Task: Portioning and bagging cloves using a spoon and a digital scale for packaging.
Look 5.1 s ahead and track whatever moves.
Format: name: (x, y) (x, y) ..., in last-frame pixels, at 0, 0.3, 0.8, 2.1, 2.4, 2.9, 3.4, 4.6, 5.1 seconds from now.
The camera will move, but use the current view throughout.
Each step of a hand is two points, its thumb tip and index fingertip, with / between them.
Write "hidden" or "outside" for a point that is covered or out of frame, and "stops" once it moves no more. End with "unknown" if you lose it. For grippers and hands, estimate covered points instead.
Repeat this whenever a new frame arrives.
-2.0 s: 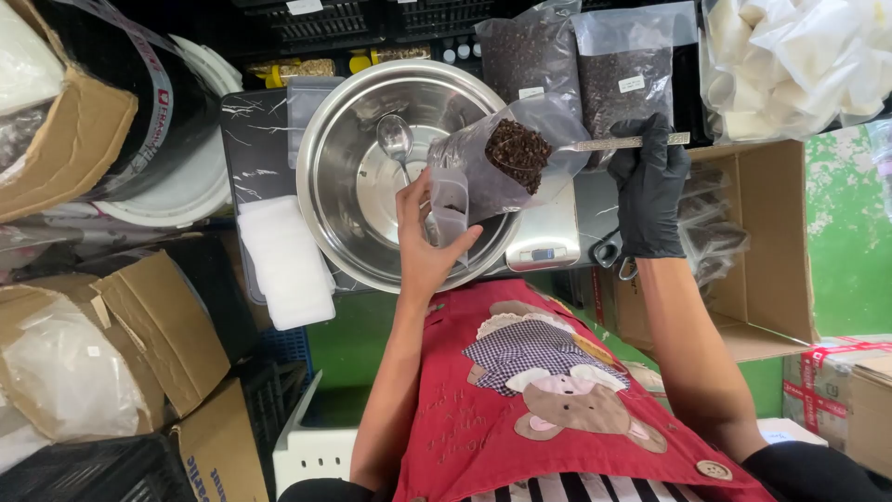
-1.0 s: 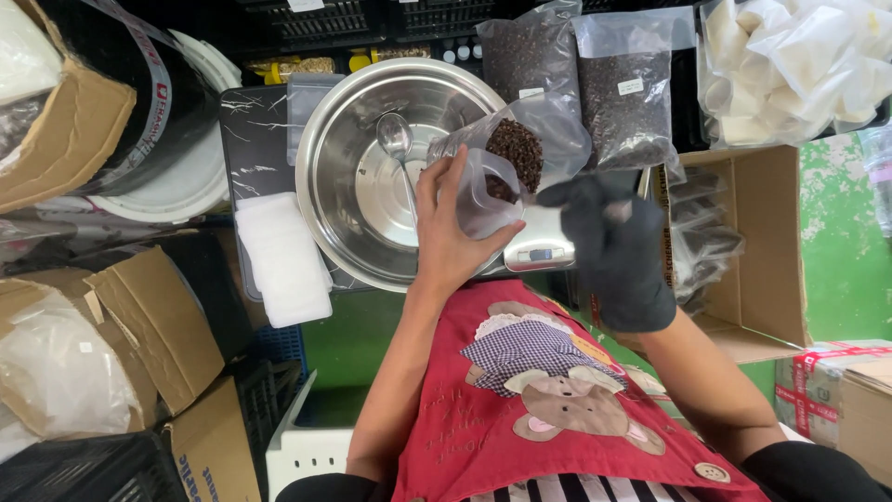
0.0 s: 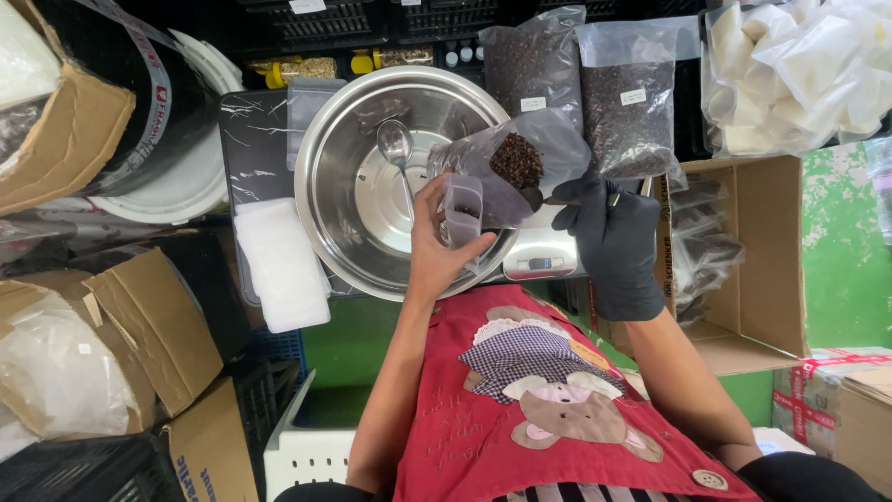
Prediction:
long metal spoon with patterned handle: (557, 201) (557, 183) (589, 176) (543, 243) (659, 195) (768, 214) (777, 214) (575, 144) (536, 182)
small frosted zip pouch: (463, 212) (462, 212) (460, 214) (481, 199) (499, 236) (584, 245) (582, 235) (492, 248) (446, 207)
left hand: (495, 239)/(444, 178) (496, 240)/(444, 180) (490, 235)/(435, 173) (504, 223)/(450, 162) (518, 269)/(473, 203) (591, 272)/(581, 210) (590, 264)/(569, 196) (535, 295)/(478, 213) (477, 230)/(435, 182)
right hand: (592, 174)/(555, 198) (583, 166)/(542, 179) (648, 161)/(605, 171) (557, 292)/(539, 256) (717, 278)/(665, 234) (834, 285)/(777, 240) (843, 268)/(790, 235) (585, 158)/(575, 142) (579, 171)/(545, 200)

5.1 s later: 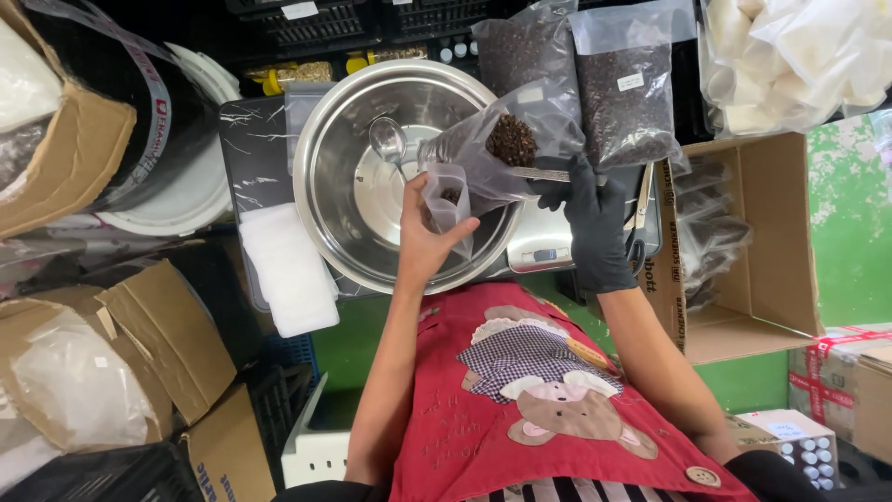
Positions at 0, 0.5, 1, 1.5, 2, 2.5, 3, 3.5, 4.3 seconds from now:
long metal spoon with patterned handle: (537, 173) (591, 148) (615, 158) (650, 201) (778, 215) (787, 209) (763, 213) (751, 202) (757, 248)
small frosted zip pouch: (447, 204) (441, 193) (464, 186) (499, 207) (585, 229) (572, 227) (573, 228) (579, 226) (625, 254)
left hand: (480, 224)/(435, 179) (477, 215)/(419, 158) (497, 211)/(441, 147) (535, 243)/(482, 163) (601, 256)/(582, 195) (556, 269)/(546, 199) (573, 265)/(563, 193) (592, 250)/(577, 190) (693, 275)/(673, 232)
right hand: (579, 160)/(546, 191) (659, 133)/(622, 156) (722, 126)/(658, 156) (720, 222)/(780, 258) outside/(816, 227) outside/(822, 220) outside/(854, 237) (814, 231)/(755, 180) (654, 245)/(688, 227)

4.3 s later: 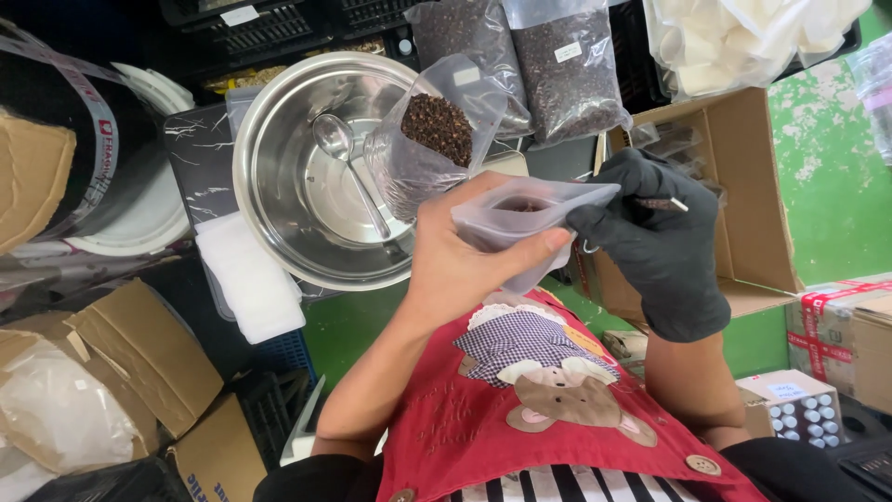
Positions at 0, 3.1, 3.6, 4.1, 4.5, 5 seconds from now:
long metal spoon with patterned handle: (658, 204) hidden hidden hidden (721, 274) (669, 233)
small frosted zip pouch: (523, 223) (586, 284) (575, 268) (553, 234) (548, 234) (553, 207)
left hand: (572, 237)/(551, 195) (597, 311)/(610, 255) (603, 295)/(593, 249) (583, 261)/(574, 227) (593, 252)/(584, 219) (572, 225)/(562, 197)

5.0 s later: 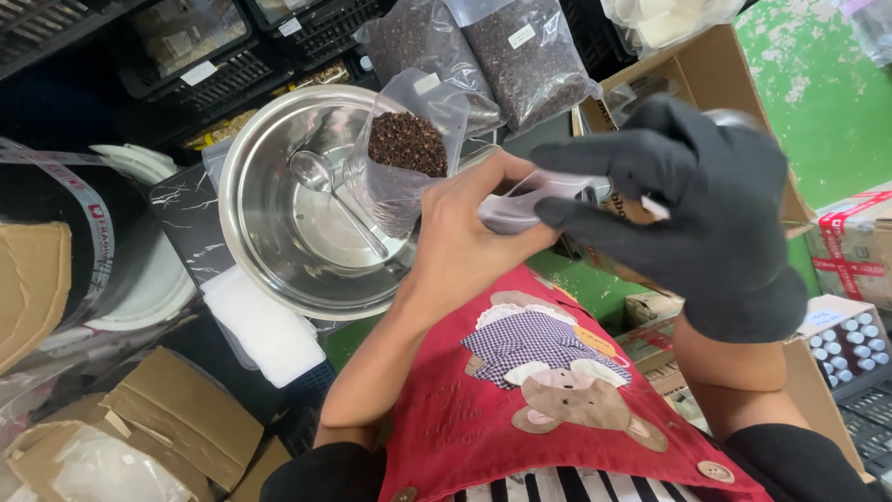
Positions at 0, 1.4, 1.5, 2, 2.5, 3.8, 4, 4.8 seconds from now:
long metal spoon with patterned handle: (655, 206) (614, 128) (609, 122) (638, 121) hidden (584, 128) (549, 142) (467, 211)
small frosted zip pouch: (537, 204) (510, 195) (511, 192) (517, 171) (568, 166) hidden hidden hidden
small frosted zip pouch: hidden hidden hidden hidden hidden hidden (270, 328) (336, 269)
left hand: (559, 217)/(543, 191) (505, 158)/(497, 147) (499, 148)/(490, 131) (479, 142)/(499, 135) (503, 111)/(525, 127) (252, 338)/(245, 352) (238, 346)/(240, 354) (281, 303)/(295, 305)
right hand: (542, 197)/(552, 150) (521, 148)/(545, 150) (516, 142)/(551, 152) (548, 129)/(561, 101) (547, 231)/(566, 190) (527, 116)/(514, 93) (499, 133)/(478, 110) (430, 259)/(416, 189)

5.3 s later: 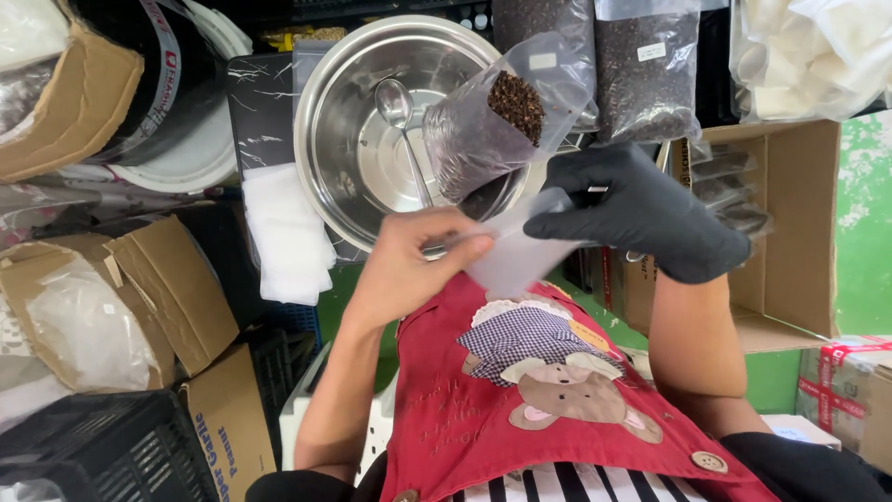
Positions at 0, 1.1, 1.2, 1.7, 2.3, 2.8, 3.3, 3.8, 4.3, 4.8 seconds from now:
long metal spoon with patterned handle: (596, 191) (549, 236) (552, 236) (567, 214) (579, 203) (569, 231) hidden hidden hidden hidden
small frosted zip pouch: (519, 247) (496, 185) (480, 170) (482, 127) (459, 166) (471, 175) (485, 168) (469, 179) stops
left hand: (489, 246)/(486, 242) (504, 237)/(493, 259) (504, 230)/(503, 254) (486, 218)/(477, 233) (498, 219)/(462, 183) (401, 169)/(362, 170) (411, 158)/(390, 145) (400, 158)/(383, 165) (375, 153)/(367, 140) (393, 142)/(381, 150)
right hand: (528, 226)/(546, 218) (517, 232)/(537, 244) (526, 220)/(551, 243) (536, 182)/(558, 210) (520, 170)/(526, 165) (534, 165)/(543, 204) (547, 183)/(540, 230) (534, 188)/(524, 221) (519, 195)/(513, 223) (515, 186)/(514, 211)

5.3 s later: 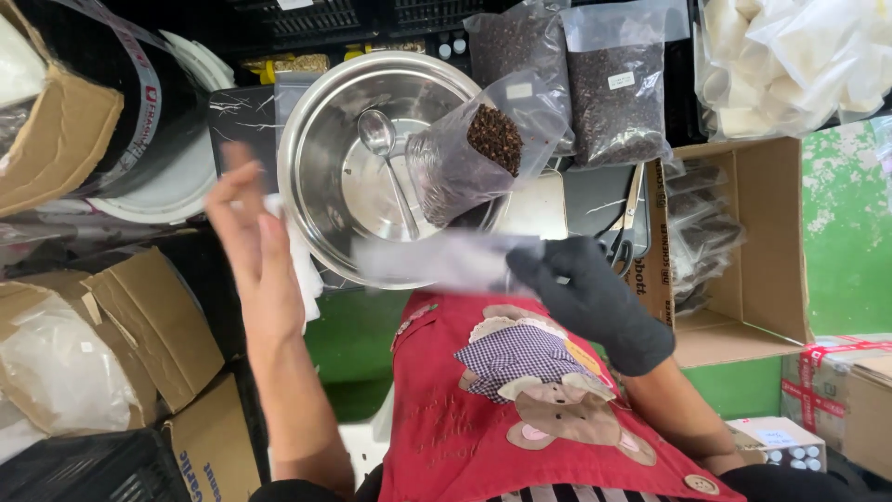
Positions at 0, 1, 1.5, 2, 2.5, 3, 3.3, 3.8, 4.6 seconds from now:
long metal spoon with patterned handle: hidden (613, 146) (540, 134) (534, 177) (541, 164) (600, 134) (667, 110) (610, 192) (618, 166)
small frosted zip pouch: (446, 262) (435, 248) (440, 230) (436, 225) (427, 224) (418, 210) (429, 171) (479, 169) (443, 173)
left hand: (282, 221)/(283, 184) (434, 249)/(444, 189) (433, 210)/(413, 195) (428, 205)/(413, 188) (429, 211)/(400, 186) (434, 223)/(410, 158) (465, 198)/(415, 127) (523, 209)/(449, 118) (488, 198)/(420, 140)
right hand: (512, 266)/(517, 300) (719, 130)/(630, 137) (560, 151)/(554, 149) (554, 149)/(530, 175) (579, 141)/(544, 159) (680, 108)/(629, 130) (798, 68)/(718, 97) (698, 159)/(692, 174) (676, 183)/(646, 162)

